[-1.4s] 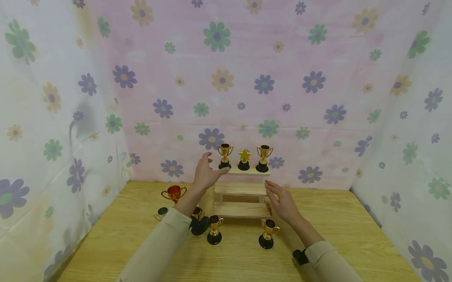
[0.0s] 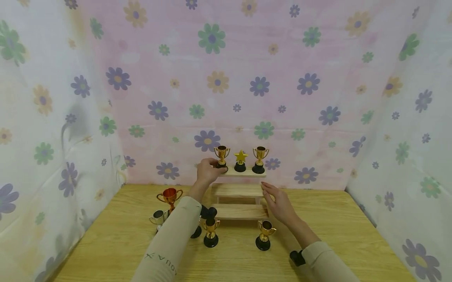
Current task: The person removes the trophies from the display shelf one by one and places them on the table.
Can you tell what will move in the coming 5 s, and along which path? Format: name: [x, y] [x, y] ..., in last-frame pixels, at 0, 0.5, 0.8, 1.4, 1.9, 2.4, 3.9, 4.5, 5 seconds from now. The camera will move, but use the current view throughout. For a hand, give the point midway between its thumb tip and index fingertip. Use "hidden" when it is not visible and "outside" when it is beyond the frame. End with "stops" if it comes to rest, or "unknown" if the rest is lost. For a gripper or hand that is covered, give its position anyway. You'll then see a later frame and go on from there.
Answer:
gold cup trophy with black base: [222, 158] [222, 158] [221, 158] [222, 162] [225, 166] [231, 173] [248, 205] [250, 218] [255, 234]
left hand: [219, 166] [219, 167] [218, 167] [219, 170] [221, 175] [228, 182] [246, 215] [247, 229] [249, 244]

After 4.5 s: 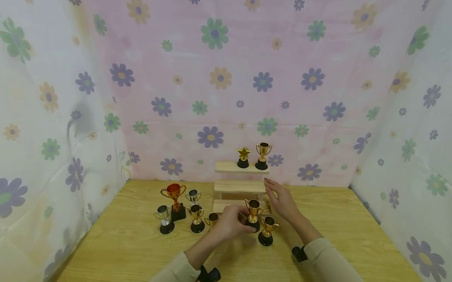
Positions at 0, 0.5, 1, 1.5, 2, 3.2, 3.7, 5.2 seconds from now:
gold cup trophy with black base: [253, 215] [257, 230] [264, 240] [271, 247] stops
left hand: [249, 225] [252, 240] [258, 252] [266, 257] [260, 247] [231, 158] [233, 155] [237, 161]

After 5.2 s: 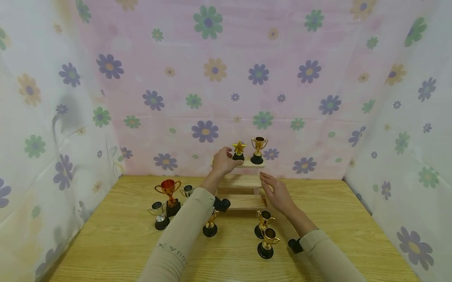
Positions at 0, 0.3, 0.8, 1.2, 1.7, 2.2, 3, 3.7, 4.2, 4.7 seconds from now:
gold star trophy with black base: [239, 151] [239, 152] [239, 152] [239, 152] [239, 152] [240, 153] [238, 156] [238, 158] [240, 161] [242, 166]

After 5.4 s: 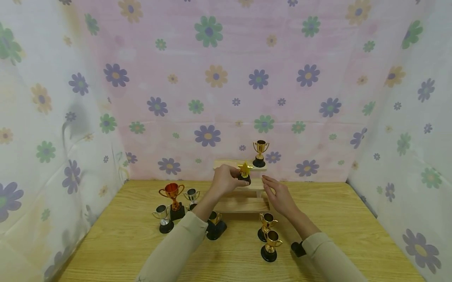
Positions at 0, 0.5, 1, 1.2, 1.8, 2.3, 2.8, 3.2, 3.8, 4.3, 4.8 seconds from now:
gold star trophy with black base: [244, 173] [246, 179] [251, 189] [253, 194] [252, 203] [252, 207] [250, 217] [248, 223] [245, 226] stops
left hand: [241, 178] [243, 185] [248, 194] [250, 197] [249, 207] [249, 212] [247, 225] [245, 229] [242, 233] [242, 235] [239, 236]

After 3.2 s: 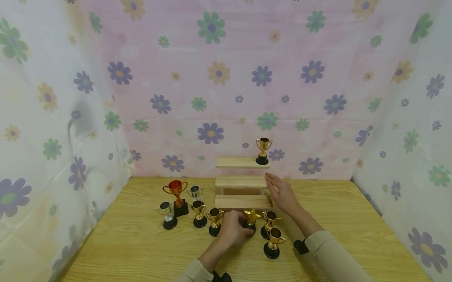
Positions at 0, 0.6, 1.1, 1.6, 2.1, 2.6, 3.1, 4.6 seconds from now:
left hand: [247, 227] [245, 231] [244, 232] [242, 233] [243, 222] [247, 187] [251, 156] [261, 158]

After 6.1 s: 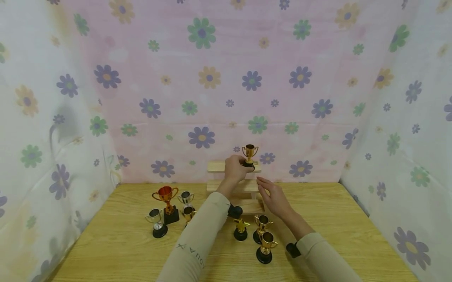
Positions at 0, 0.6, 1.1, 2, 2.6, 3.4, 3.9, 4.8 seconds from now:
gold cup trophy with black base: [249, 157] [247, 158] [246, 160] [241, 166] [241, 178] [240, 185] [240, 191] [237, 211]
left hand: [247, 165] [244, 165] [243, 167] [238, 174] [238, 187] [237, 195] [236, 200] [233, 221]

